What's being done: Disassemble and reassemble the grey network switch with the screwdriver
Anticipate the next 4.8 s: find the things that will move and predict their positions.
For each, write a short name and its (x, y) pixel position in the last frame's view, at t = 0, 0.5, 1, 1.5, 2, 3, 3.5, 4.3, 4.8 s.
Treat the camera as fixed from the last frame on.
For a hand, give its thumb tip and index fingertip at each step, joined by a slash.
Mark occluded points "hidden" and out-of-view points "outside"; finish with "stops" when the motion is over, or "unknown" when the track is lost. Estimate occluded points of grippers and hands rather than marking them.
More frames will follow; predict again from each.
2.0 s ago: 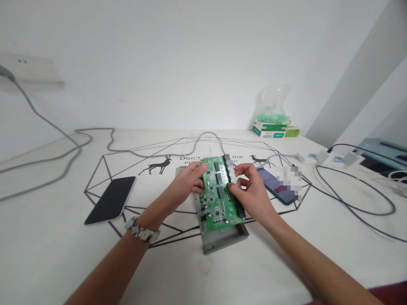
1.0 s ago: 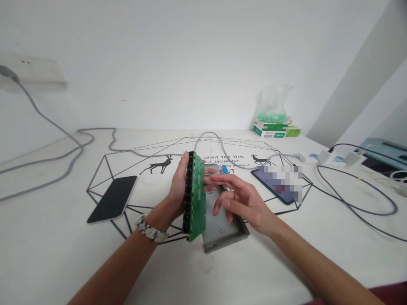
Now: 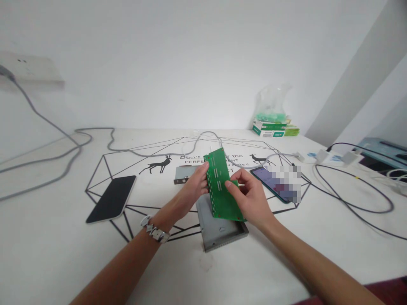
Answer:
green circuit board: (222, 186) (205, 193) (210, 191) (219, 185) (206, 190) (211, 182) (228, 177) (216, 193) (217, 180)
left hand: (208, 161)/(219, 166) (213, 163)/(225, 177) (201, 157)/(224, 168) (197, 154)/(217, 166) (192, 154)/(217, 165) unknown
right hand: (224, 182)/(232, 186) (220, 186)/(219, 185) (219, 191)/(224, 191) (219, 191)/(232, 188) (219, 192)/(220, 192) (223, 181)/(225, 183) (227, 178)/(223, 173) (220, 193)/(215, 173) (230, 175)/(228, 182)

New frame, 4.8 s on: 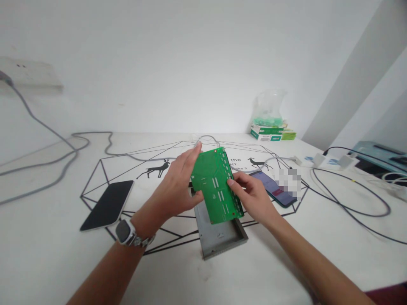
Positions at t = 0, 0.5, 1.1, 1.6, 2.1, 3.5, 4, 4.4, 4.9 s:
green circuit board: (216, 186) (220, 200) (226, 203) (220, 189) (222, 201) (219, 201) (210, 178) (210, 174) (209, 197)
left hand: (203, 189)/(202, 144) (218, 197)/(211, 145) (221, 195)/(216, 155) (208, 186)/(205, 161) (210, 195)/(209, 160) (215, 189)/(202, 158) (200, 163)/(198, 172) (175, 150)/(196, 167) (186, 155)/(204, 165)

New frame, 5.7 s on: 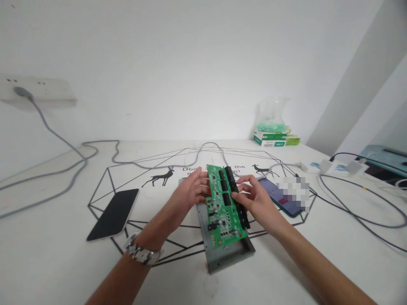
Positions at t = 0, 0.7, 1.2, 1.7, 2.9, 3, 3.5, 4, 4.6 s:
green circuit board: (225, 207) (207, 210) (206, 210) (224, 202) (228, 210) (226, 210) (221, 206) (219, 198) (219, 187)
left hand: (203, 168)/(215, 180) (198, 171)/(219, 188) (198, 171)/(217, 187) (211, 176)/(211, 180) (228, 219)/(213, 168) (224, 214)/(209, 166) (210, 199)/(207, 160) (205, 196)/(207, 153) (201, 195)/(208, 172)
right hand: (232, 194)/(239, 186) (234, 205)/(231, 187) (232, 198)/(229, 189) (228, 197)/(232, 197) (230, 200)/(228, 182) (227, 202)/(225, 186) (227, 201)/(228, 203) (230, 192)/(238, 203) (231, 193)/(227, 190)

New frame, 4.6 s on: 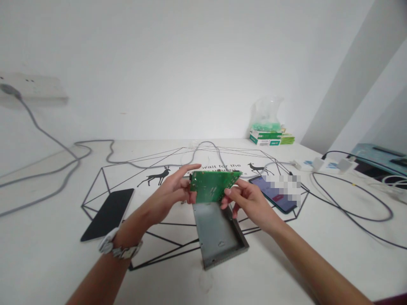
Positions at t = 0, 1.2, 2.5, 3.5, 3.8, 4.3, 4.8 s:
green circuit board: (213, 186) (224, 212) (215, 204) (212, 227) stops
left hand: (195, 194)/(203, 171) (201, 186)/(213, 168) (208, 176)/(213, 183) (198, 204)/(197, 190) (199, 206)/(198, 190) (201, 207)/(198, 190) (199, 211)/(202, 194)
right hand: (225, 192)/(222, 188) (214, 208)/(222, 196) (218, 206)/(223, 190) (221, 211)/(222, 206) (222, 213)/(223, 207) (224, 215)/(226, 213) (214, 219)/(219, 216)

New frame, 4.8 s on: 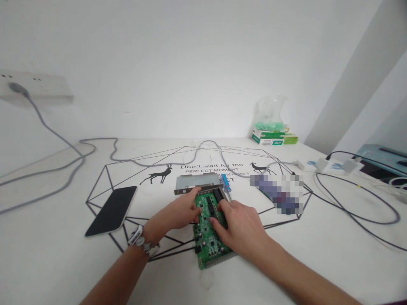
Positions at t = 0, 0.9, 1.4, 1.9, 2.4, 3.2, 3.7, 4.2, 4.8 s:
grey metal switch base tray: (220, 258) (220, 258) (221, 254) (221, 249) (215, 247) (214, 246) (213, 245) (212, 240) (212, 239)
blue-handled screwdriver: (228, 190) (228, 190) (228, 190) (228, 190) (228, 190) (228, 190) (228, 190) (228, 190) (232, 199)
left hand: (200, 210)/(204, 193) (204, 209)/(208, 192) (204, 208)/(209, 193) (204, 205)/(205, 190) (202, 203)/(202, 191) (203, 205)/(202, 191) (203, 204)/(202, 190) (197, 198)/(198, 188) (185, 197)/(186, 199)
right hand: (216, 218)/(221, 214) (216, 219)/(221, 223) (223, 211)/(226, 211) (227, 214)/(225, 202) (230, 236)/(220, 202) (225, 227)/(222, 199) (224, 222)/(220, 210) (223, 207)/(221, 200) (234, 206)/(238, 207)

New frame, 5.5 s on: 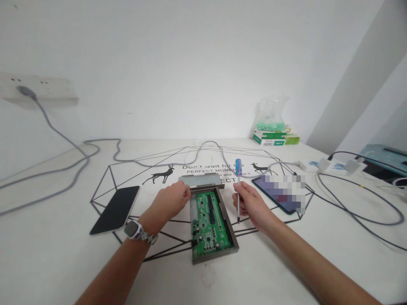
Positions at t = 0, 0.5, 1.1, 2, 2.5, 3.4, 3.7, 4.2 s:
blue-handled screwdriver: (238, 188) (235, 186) (236, 185) (248, 183) stops
left hand: (187, 195)/(187, 199) (196, 194)/(195, 197) (205, 194)/(200, 204) (206, 190)/(198, 202) stops
right hand: (232, 184)/(239, 192) (229, 185)/(232, 191) (226, 188)/(229, 192) (233, 184)/(233, 187) (232, 186)/(233, 187) stops

